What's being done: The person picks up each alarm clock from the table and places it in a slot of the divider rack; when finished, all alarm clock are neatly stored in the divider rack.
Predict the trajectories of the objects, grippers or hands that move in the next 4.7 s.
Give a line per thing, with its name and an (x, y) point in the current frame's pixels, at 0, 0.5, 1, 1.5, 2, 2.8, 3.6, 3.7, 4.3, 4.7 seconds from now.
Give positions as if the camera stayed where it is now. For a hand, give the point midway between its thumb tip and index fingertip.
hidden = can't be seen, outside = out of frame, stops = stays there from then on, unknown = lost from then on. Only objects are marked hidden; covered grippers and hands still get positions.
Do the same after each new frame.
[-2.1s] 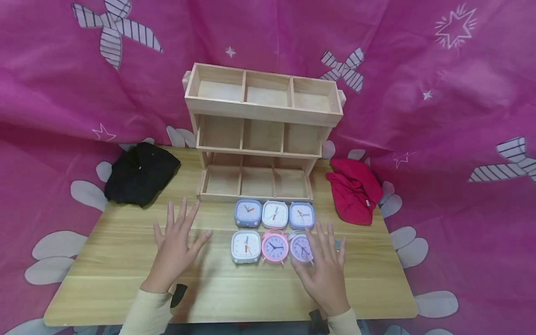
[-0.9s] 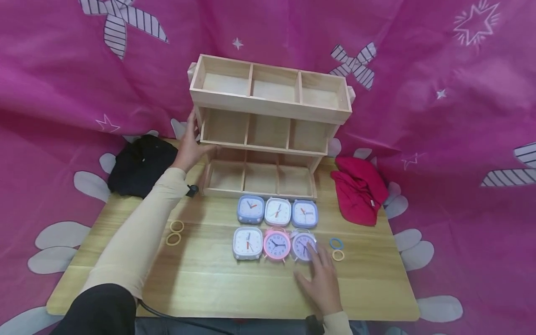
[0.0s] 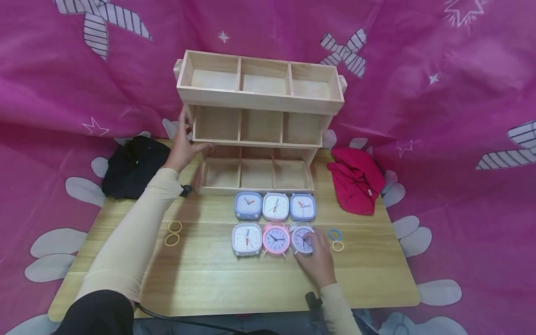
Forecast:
lavender round alarm clock: (303, 239) (311, 251) (312, 203) (291, 174) (288, 175) stops
right hand: (294, 248) (303, 258) (304, 210) (284, 178) (280, 182) (283, 190) (270, 244) (267, 243) (265, 244) (268, 257)

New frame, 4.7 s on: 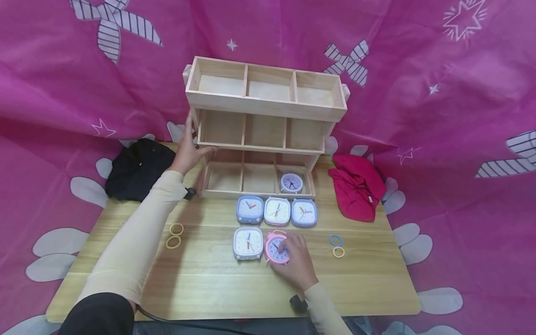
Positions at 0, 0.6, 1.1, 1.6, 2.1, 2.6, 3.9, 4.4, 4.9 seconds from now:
pink round alarm clock: (278, 248) (284, 228) (264, 182) (256, 178) stops
white square alarm clock: (248, 243) (248, 243) (248, 243) (248, 243) (248, 243) (248, 243) (248, 243) (239, 250) (227, 233)
right hand: (269, 260) (279, 236) (259, 186) (246, 182) (245, 187) (248, 197) (246, 246) (231, 252) (221, 236)

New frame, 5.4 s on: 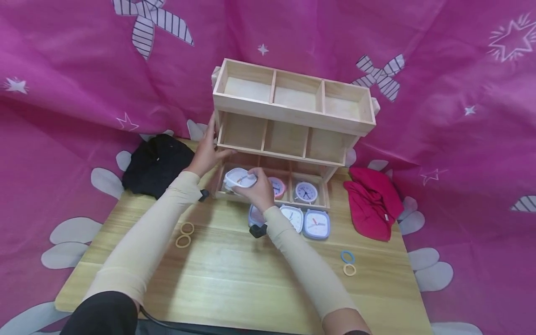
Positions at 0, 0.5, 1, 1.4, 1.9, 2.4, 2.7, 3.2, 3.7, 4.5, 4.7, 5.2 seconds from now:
blue square alarm clock: (317, 224) (317, 224) (317, 224) (317, 224) (317, 224) (317, 224) (318, 222) (317, 223) (322, 229) (327, 145) stops
right hand: (234, 182) (227, 180) (225, 182) (243, 194) (284, 213) (308, 224) (308, 224) (308, 224) (313, 226) (318, 146) (314, 145) (311, 148)

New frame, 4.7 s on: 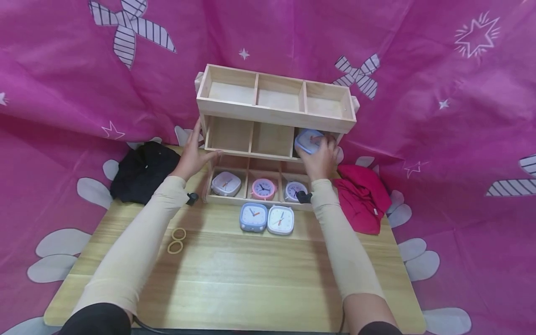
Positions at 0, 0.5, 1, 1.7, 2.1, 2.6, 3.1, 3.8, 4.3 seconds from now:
white square alarm clock: (281, 220) (281, 220) (281, 220) (280, 219) (279, 221) (284, 235) (284, 189) (271, 138) (267, 139)
right hand: (300, 144) (297, 148) (291, 173) (269, 223) (269, 223) (273, 235) (274, 197) (261, 146) (260, 144)

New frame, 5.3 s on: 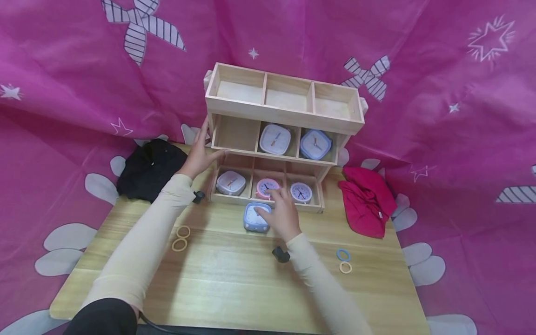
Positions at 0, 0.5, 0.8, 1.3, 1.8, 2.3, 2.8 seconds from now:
blue square alarm clock: (257, 217) (256, 217) (256, 217) (249, 224) (243, 224) (242, 151) (234, 132)
right hand: (254, 201) (253, 222) (250, 220) (242, 225) (234, 226) (232, 159) (225, 138)

